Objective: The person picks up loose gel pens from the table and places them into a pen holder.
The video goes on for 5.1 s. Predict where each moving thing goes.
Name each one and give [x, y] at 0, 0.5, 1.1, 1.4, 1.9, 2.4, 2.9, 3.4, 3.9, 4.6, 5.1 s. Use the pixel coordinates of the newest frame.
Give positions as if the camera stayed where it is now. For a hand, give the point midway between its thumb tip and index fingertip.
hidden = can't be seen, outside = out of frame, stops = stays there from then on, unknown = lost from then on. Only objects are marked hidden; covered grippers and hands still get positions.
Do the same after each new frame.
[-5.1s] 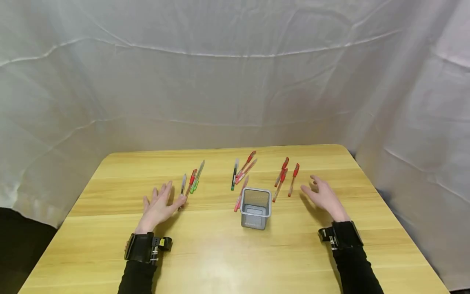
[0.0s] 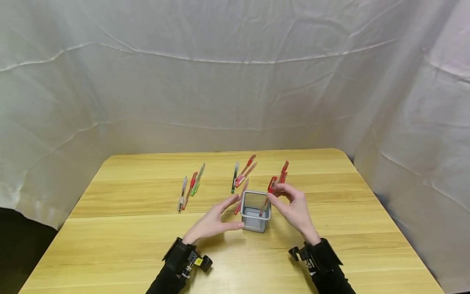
red gel pen: [268, 196] [264, 203] [252, 206] stops
red gel pen: [281, 181] [281, 181] [281, 181] [281, 181] [281, 181] [281, 181] [281, 181] [281, 181] [275, 190] [281, 193] [286, 201]
gray mesh pen holder: [256, 211] [256, 212] [245, 214] stops
left hand: [242, 209] [252, 210] [243, 214] stops
right hand: [271, 194] [266, 200] [263, 195] [278, 191] [285, 191] [289, 187] [288, 184] [286, 183] [284, 184] [284, 188] [286, 197]

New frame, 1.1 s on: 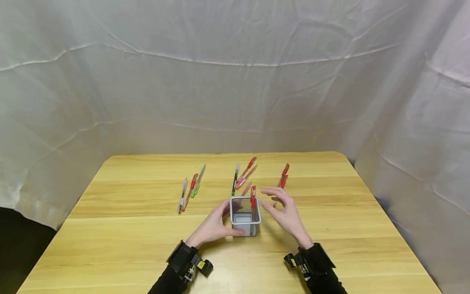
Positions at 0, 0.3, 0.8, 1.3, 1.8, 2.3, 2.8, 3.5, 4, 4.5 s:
red gel pen: [282, 186] [282, 186] [282, 186] [282, 186] [282, 186] [282, 186] [277, 193] [283, 196] [287, 204] [287, 201]
right hand: [264, 197] [279, 193] [286, 193] [290, 189] [289, 186] [287, 185] [285, 186] [284, 191] [286, 200] [287, 196]

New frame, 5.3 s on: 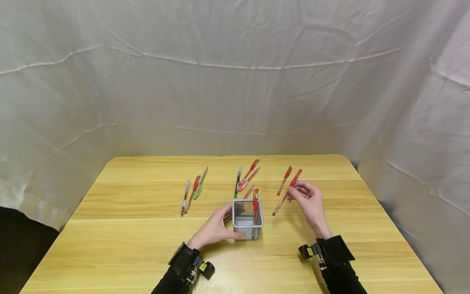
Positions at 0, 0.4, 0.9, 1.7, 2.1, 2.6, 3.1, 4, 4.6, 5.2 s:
red gel pen: [287, 193] [286, 191] [270, 193] [254, 203] [253, 206] [250, 211] stops
right hand: [291, 188] [289, 187] [274, 191] [257, 201] [255, 203] [267, 198] [274, 192] [280, 185] [284, 184] [286, 184]

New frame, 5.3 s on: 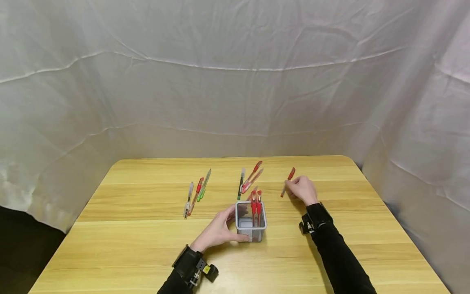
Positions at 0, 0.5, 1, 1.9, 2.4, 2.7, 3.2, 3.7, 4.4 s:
red gel pen: [288, 182] [289, 183] [291, 187] [288, 188] [287, 189] [287, 187] [287, 184] [277, 191] [261, 204]
right hand: [289, 186] [291, 185] [291, 188] [289, 188] [287, 191] [287, 189] [286, 188] [278, 196] [261, 207]

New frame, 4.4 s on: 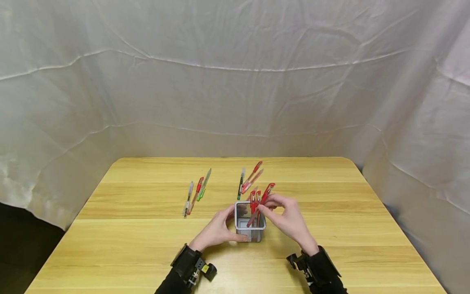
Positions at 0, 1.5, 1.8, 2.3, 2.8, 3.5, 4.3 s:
left hand: [249, 221] [249, 221] [249, 222] [249, 221] [234, 220] [213, 204] [210, 189]
right hand: [261, 207] [263, 215] [256, 215] stops

